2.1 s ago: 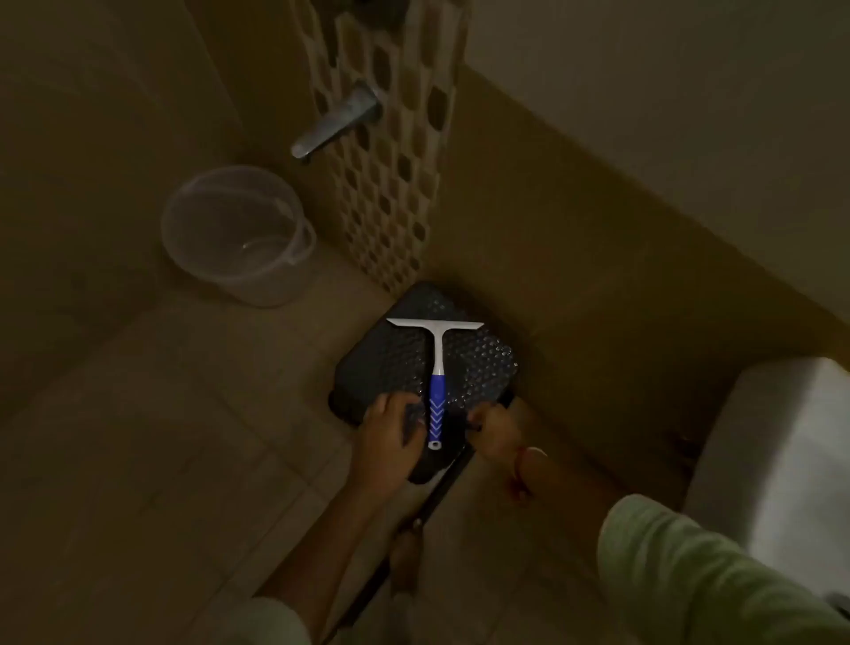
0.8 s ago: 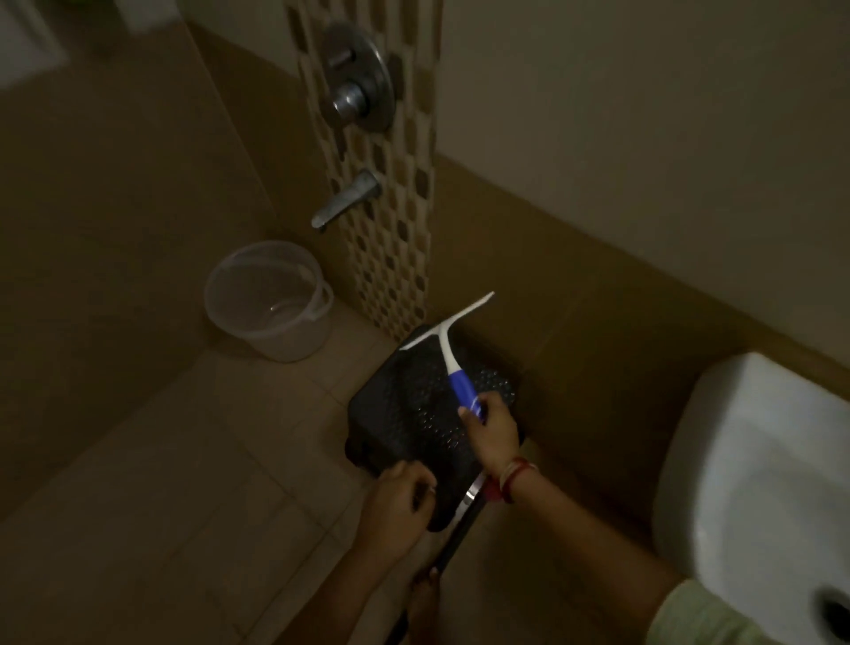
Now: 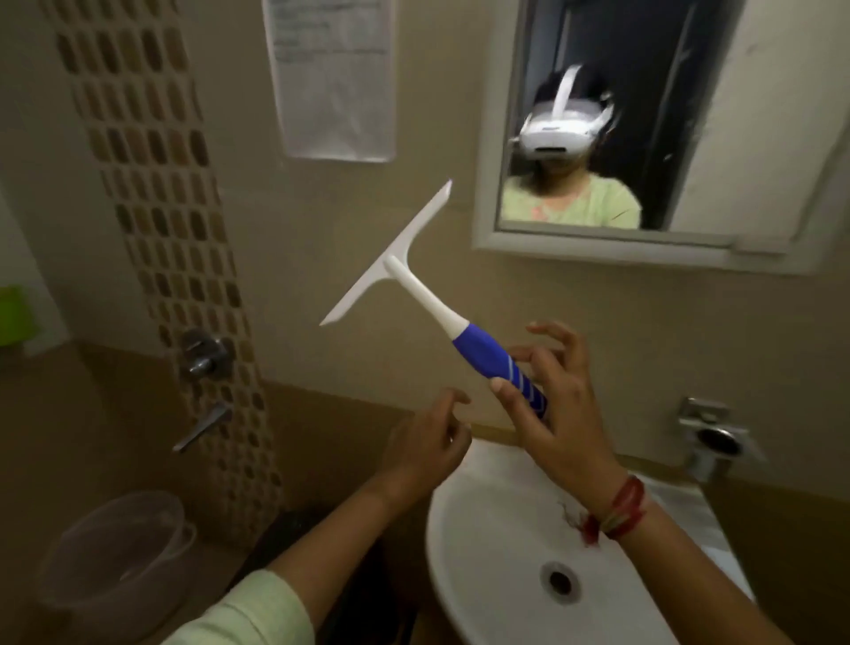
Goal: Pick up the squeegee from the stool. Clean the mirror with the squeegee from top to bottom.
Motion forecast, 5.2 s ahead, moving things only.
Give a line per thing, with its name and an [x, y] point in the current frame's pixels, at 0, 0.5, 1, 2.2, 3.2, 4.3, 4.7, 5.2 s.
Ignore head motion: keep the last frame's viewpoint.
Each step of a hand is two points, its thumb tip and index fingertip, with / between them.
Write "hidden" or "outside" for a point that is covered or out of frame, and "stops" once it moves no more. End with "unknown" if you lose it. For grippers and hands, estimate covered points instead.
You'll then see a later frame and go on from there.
white squeegee with blue handle: [456, 326] [773, 37] outside outside outside outside outside outside
left hand: [468, 424]/[470, 404] [493, 213]/[499, 200] [520, 20]/outside [504, 25]/[494, 32] [495, 26]/[506, 55] stops
right hand: [495, 378]/[501, 359] [783, 155]/[790, 118] outside outside/[589, 8] outside/[583, 21] [583, 51]/[553, 87] [631, 36]/[585, 64] [620, 60]/[583, 77]

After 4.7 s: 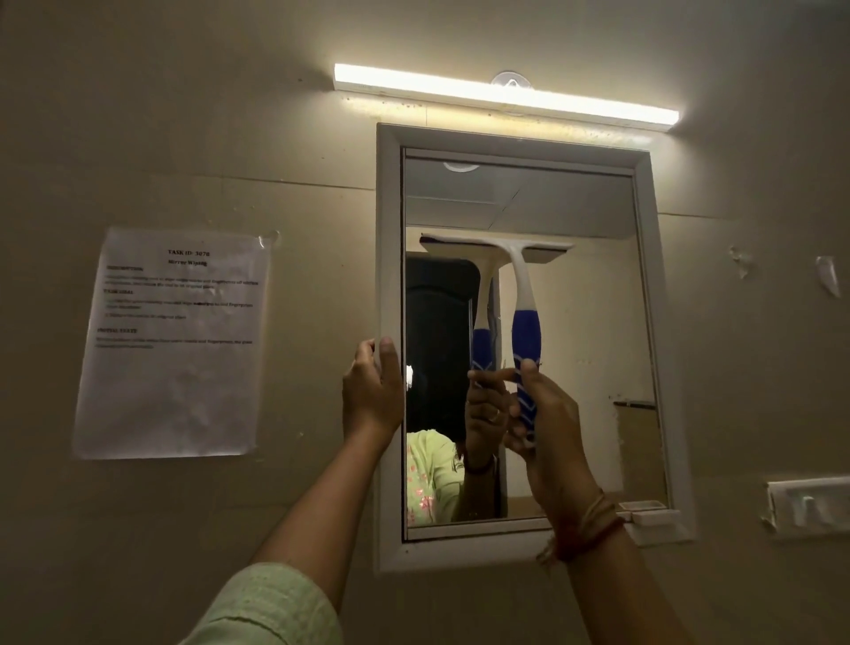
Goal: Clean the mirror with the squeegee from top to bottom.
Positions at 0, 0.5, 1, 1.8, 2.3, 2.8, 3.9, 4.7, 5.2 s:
white squeegee with blue handle: [526, 310] [522, 324] [513, 349] [511, 419] [504, 421] [507, 443] [506, 484] [505, 472] [513, 480]
right hand: [518, 359]/[480, 374] [521, 381]/[487, 389] [509, 411]/[478, 424] [509, 487]/[480, 488] [499, 486]/[472, 494] [500, 508]/[472, 520] [497, 559]/[482, 578] [498, 546]/[483, 562] [508, 559]/[496, 582]

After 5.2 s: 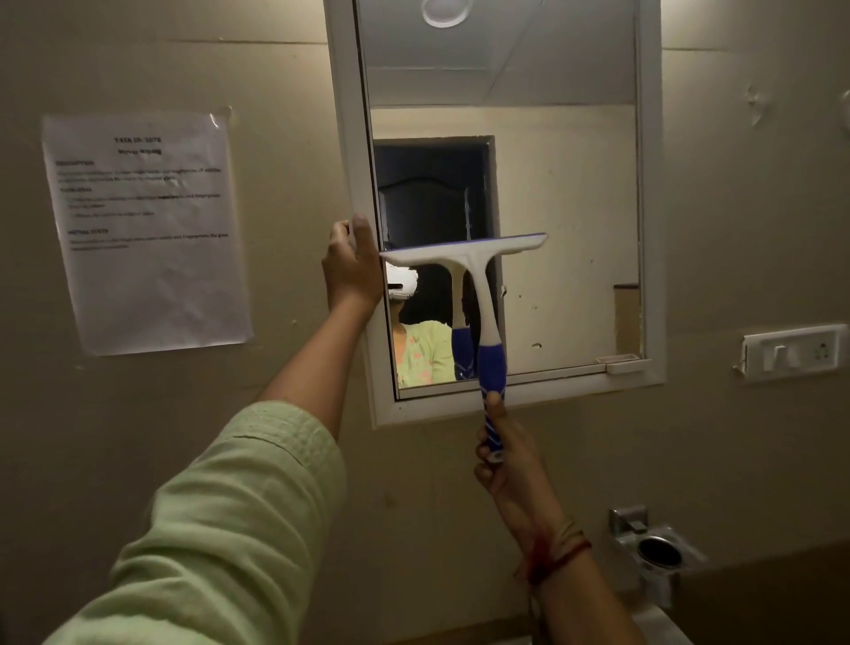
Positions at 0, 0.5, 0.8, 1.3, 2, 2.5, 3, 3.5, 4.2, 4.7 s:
white squeegee with blue handle: [491, 340] [484, 341] [489, 407] [490, 430] [494, 392] [493, 421] [499, 419] [495, 424] [505, 464] [506, 462]
left hand: [356, 215]/[364, 236] [355, 217]/[364, 237] [354, 215]/[364, 237] [355, 216]/[363, 237] [354, 215]/[361, 236] [355, 216]/[361, 237] [353, 216]/[360, 238] [355, 215]/[361, 238] [356, 215]/[367, 245] [356, 216]/[364, 258]
right hand: [486, 404]/[477, 424] [478, 402]/[469, 424] [480, 463]/[475, 480] [481, 485]/[475, 504] [491, 451]/[480, 473] [489, 476]/[476, 503] [495, 478]/[484, 507] [491, 482]/[478, 511] [498, 516]/[485, 550] [497, 515]/[488, 549]

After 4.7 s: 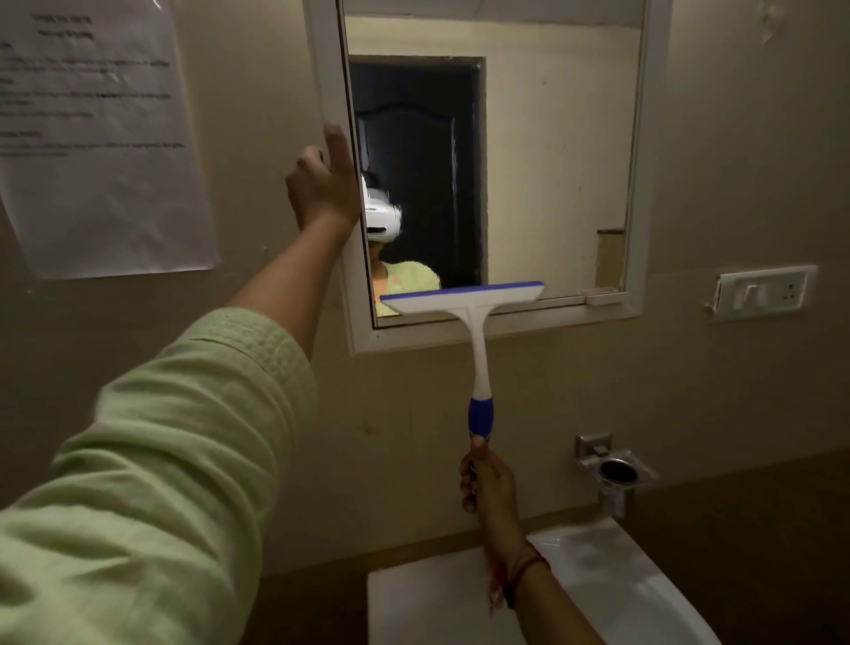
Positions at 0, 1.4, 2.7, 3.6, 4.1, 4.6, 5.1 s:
white squeegee with blue handle: [482, 390] [480, 406] outside [564, 49] [553, 113] [546, 148] [553, 137]
right hand: [472, 437]/[462, 467] [471, 454]/[460, 487] [563, 17]/[525, 70] [564, 126]/[543, 183] [547, 181]/[519, 227] [540, 219]/[501, 247] [549, 213]/[521, 239]

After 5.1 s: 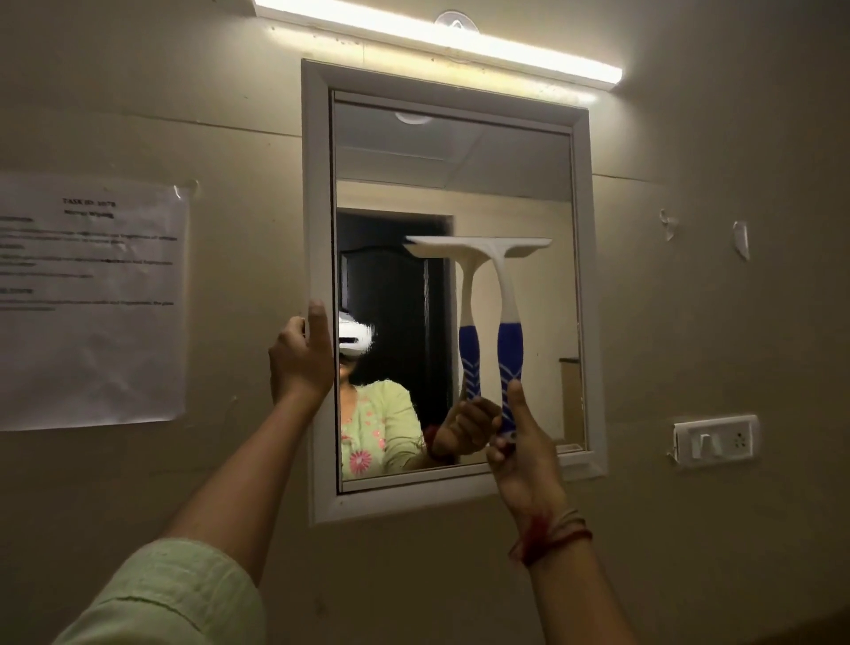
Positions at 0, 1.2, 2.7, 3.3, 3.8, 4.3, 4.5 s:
white squeegee with blue handle: [510, 321] [516, 360] [506, 482] [505, 485] [512, 485] [509, 504] [509, 444]
right hand: [511, 386]/[487, 405] [516, 431]/[496, 460] [506, 545]/[482, 577] [511, 548]/[492, 585] [512, 550]/[489, 586] [507, 574]/[484, 581] [508, 522]/[487, 526]

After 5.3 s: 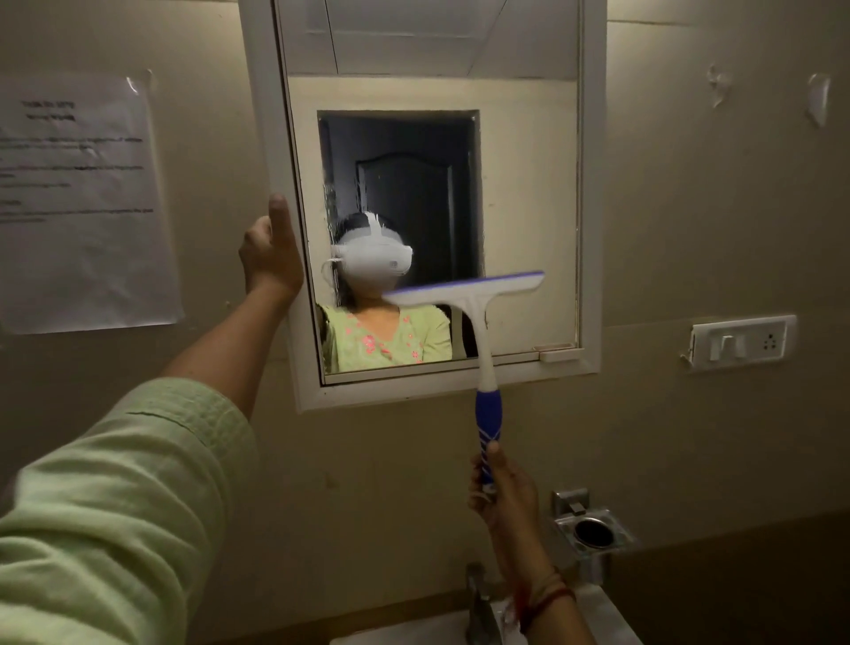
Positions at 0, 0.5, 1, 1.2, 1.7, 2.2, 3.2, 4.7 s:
white squeegee with blue handle: [487, 382] [503, 375] [498, 365] [492, 428] [486, 430] [489, 436] [540, 283] [535, 81]
right hand: [486, 449]/[468, 459] [496, 442]/[477, 458] [493, 435]/[474, 453] [489, 488]/[471, 509] [484, 488]/[469, 512] [486, 496]/[469, 519] [535, 361]/[512, 386] [541, 156]/[505, 189]

